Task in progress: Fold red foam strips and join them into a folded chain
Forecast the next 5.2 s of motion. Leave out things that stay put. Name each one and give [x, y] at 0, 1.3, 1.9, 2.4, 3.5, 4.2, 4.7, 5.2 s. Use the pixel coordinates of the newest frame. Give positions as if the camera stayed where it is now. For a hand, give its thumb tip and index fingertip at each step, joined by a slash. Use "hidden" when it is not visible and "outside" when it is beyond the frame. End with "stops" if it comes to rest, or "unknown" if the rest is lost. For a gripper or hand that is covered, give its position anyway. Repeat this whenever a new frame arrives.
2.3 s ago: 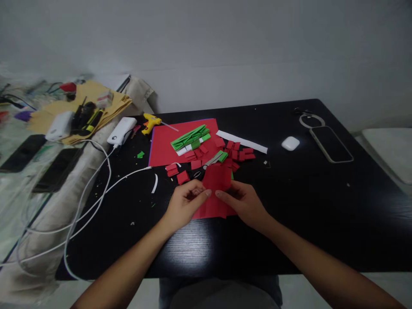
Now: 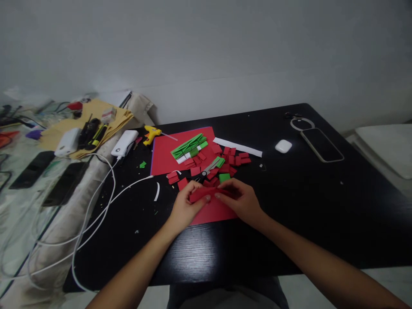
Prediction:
creased red strip: [212, 194] [212, 203] [213, 201] [214, 198] [207, 198] [214, 192] [214, 197] [214, 199]
left hand: [211, 195]/[204, 193] [216, 220]/[210, 193] [211, 208]/[214, 194] [205, 199]/[206, 194] [204, 198]/[204, 197] [191, 181]/[202, 182] [212, 197]/[210, 194] [208, 193]/[207, 192]
right hand: [215, 194]/[218, 189] [221, 199]/[218, 200] [221, 201]/[218, 202] [219, 198]/[217, 195] [227, 197]/[217, 180] [218, 195]/[225, 186] [214, 200]/[214, 194] [217, 197]/[216, 194]

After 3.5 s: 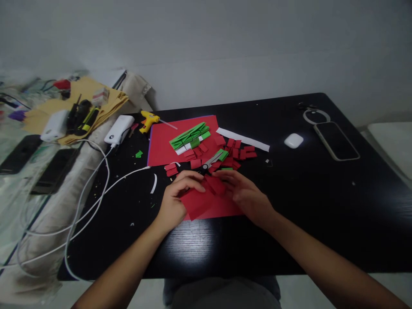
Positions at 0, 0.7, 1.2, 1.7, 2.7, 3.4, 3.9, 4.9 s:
creased red strip: [207, 194] [215, 187] [215, 193] [215, 194] [218, 205] [216, 201] stops
left hand: [205, 193]/[204, 193] [191, 175]/[202, 176] [213, 193]/[211, 189] [209, 189]/[208, 187] [202, 192]/[210, 197] [210, 195]/[210, 186] [209, 190]/[207, 186] [210, 191]/[207, 185]
right hand: [229, 194]/[219, 175] [219, 191]/[227, 181] [215, 196]/[215, 189] [218, 193]/[218, 189] [214, 195]/[213, 198] [215, 198]/[214, 198] stops

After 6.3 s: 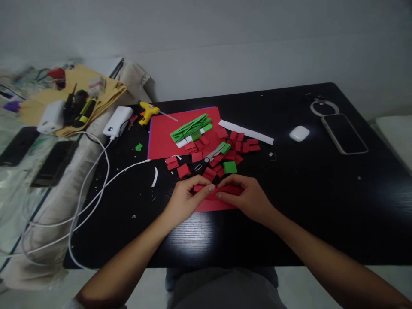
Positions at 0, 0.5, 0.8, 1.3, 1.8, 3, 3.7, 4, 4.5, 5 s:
creased red strip: [216, 192] [216, 194] [215, 194] [215, 194] [216, 195] [218, 201] stops
left hand: [214, 186]/[213, 189] [213, 188]/[214, 188] [213, 188]/[213, 190] [213, 189]/[214, 191] [213, 189]/[215, 191] [213, 190]/[213, 193] [213, 187]/[211, 192] [208, 181]/[205, 187] [215, 190]/[211, 184] [205, 176]/[203, 174]
right hand: [218, 193]/[218, 188] [216, 193]/[217, 189] [217, 193]/[216, 189] [217, 194]/[217, 190] [217, 190]/[216, 191] [217, 195]/[216, 194] [216, 197]/[215, 199] stops

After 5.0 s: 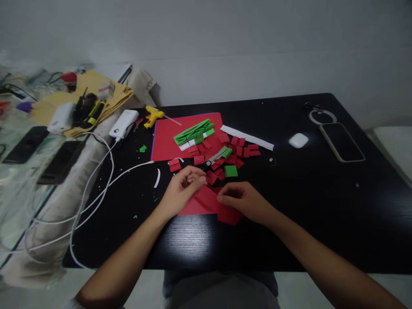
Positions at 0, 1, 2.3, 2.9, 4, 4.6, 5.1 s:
creased red strip: [219, 205] [214, 187] [215, 194] [216, 194] [213, 189] [216, 193] [216, 194]
left hand: [206, 178]/[204, 176] [216, 189]/[211, 186] [211, 192]/[216, 189] [211, 193]/[215, 192] [210, 185]/[210, 187] [216, 191]/[210, 188] [216, 189]/[209, 189]
right hand: [216, 198]/[216, 201] [219, 191]/[218, 176] [221, 191]/[217, 189] [217, 193]/[216, 191] [221, 186]/[220, 180] [217, 192]/[221, 188] [217, 192]/[221, 188]

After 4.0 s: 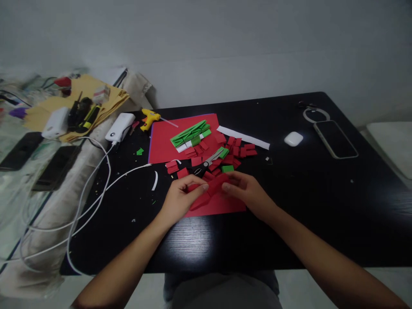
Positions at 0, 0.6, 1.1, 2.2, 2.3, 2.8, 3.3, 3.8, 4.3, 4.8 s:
creased red strip: [211, 190] [215, 194] [214, 195] [215, 201] stops
left hand: [209, 186]/[209, 187] [215, 191]/[208, 189] [215, 190]/[208, 190] [207, 193]/[214, 192] [207, 193]/[214, 192] [205, 189]/[211, 190] [211, 192]/[207, 187] stops
right hand: [219, 186]/[218, 180] [215, 193]/[220, 188] [216, 193]/[220, 189] [220, 191]/[218, 188] [221, 191]/[218, 188] [218, 195]/[216, 184] [219, 193]/[215, 186] [216, 192]/[215, 188] stops

